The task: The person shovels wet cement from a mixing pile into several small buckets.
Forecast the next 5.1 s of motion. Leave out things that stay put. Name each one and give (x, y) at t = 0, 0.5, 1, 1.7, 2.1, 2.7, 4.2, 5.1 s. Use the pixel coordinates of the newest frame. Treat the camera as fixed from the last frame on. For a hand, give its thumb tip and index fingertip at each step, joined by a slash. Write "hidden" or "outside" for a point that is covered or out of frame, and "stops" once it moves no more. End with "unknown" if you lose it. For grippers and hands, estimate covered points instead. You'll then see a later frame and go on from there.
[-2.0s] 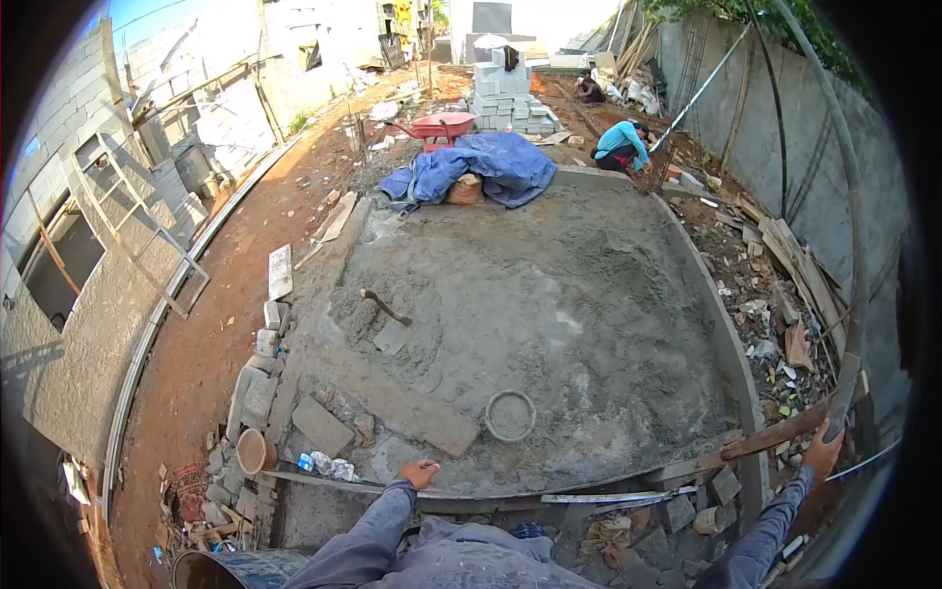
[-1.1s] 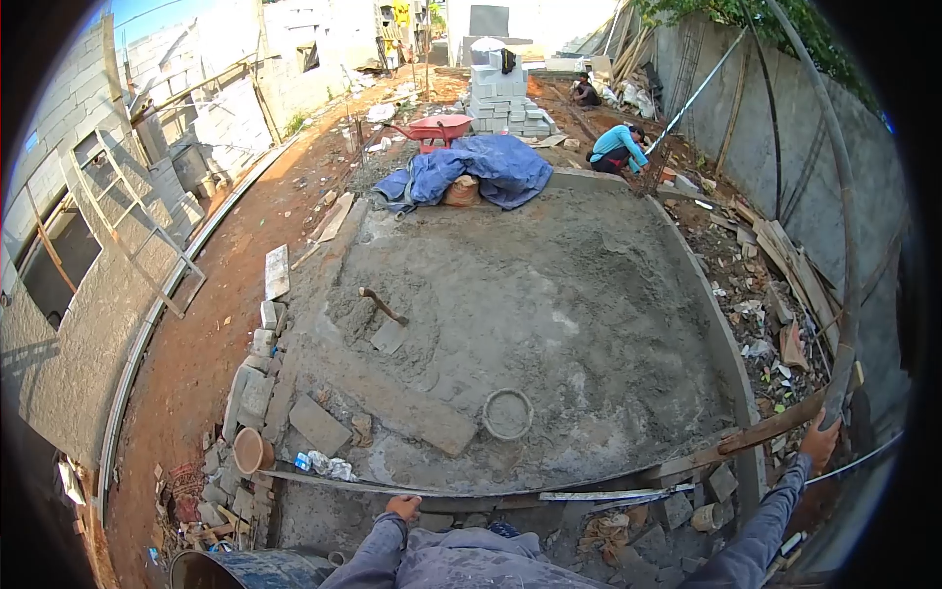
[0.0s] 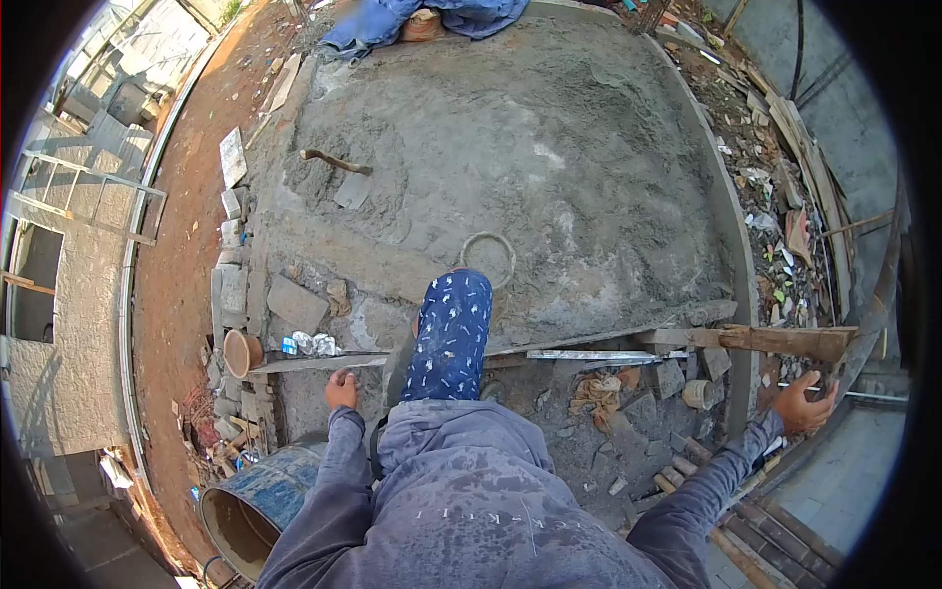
small bucket of wet cement: (489, 258) (489, 258) (492, 250) (604, 460) outside outside hidden hidden
left hand: (350, 373)/(345, 366) (367, 269)/(367, 263) (327, 260)/(326, 264) unknown
right hand: (820, 364)/(834, 375) (518, 304)/(522, 308) (499, 254)/(495, 255) (629, 475)/(618, 481) outside outside unknown

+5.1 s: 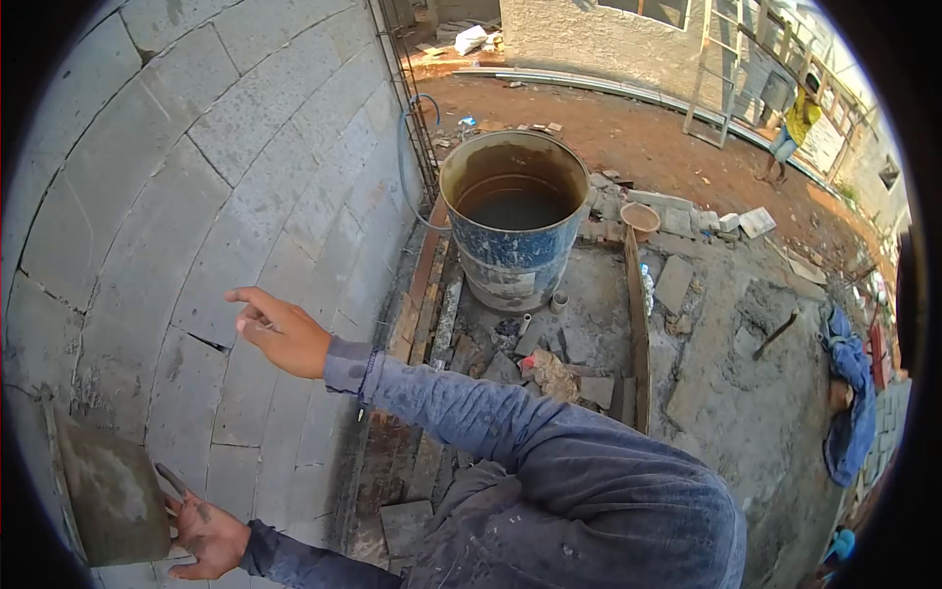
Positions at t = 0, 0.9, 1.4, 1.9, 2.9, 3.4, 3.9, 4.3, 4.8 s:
left hand: (167, 567)/(147, 519) (536, 229)/(535, 232) (589, 184)/(584, 186) (618, 143)/(598, 136) (600, 181)/(596, 182) (671, 175)/(670, 176) (680, 222)/(679, 225) (688, 234)/(687, 237) unknown
right hand: (240, 328)/(232, 297) (681, 313)/(689, 309) (686, 274)/(688, 276) (681, 263)/(682, 269) (689, 248)/(691, 254) (620, 264)/(618, 271) (599, 233)/(593, 243) (587, 231)/(579, 243) unknown

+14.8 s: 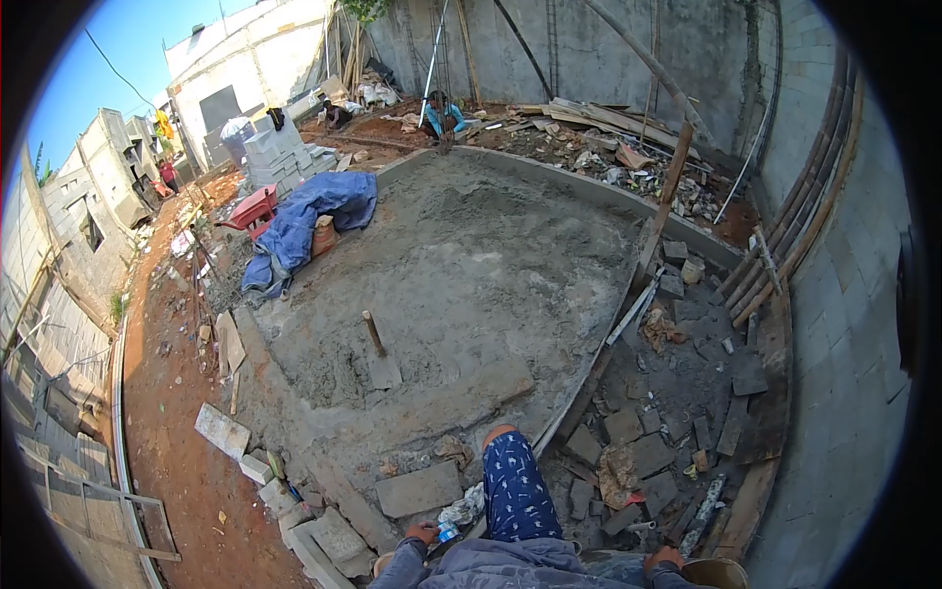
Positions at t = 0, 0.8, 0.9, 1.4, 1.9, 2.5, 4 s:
right hand: (648, 558)/(664, 558) (648, 558)/(661, 556) (637, 539)/(647, 534) (479, 456)/(488, 452) (488, 455)/(496, 450) (521, 467)/(527, 465) (649, 556)/(661, 556)

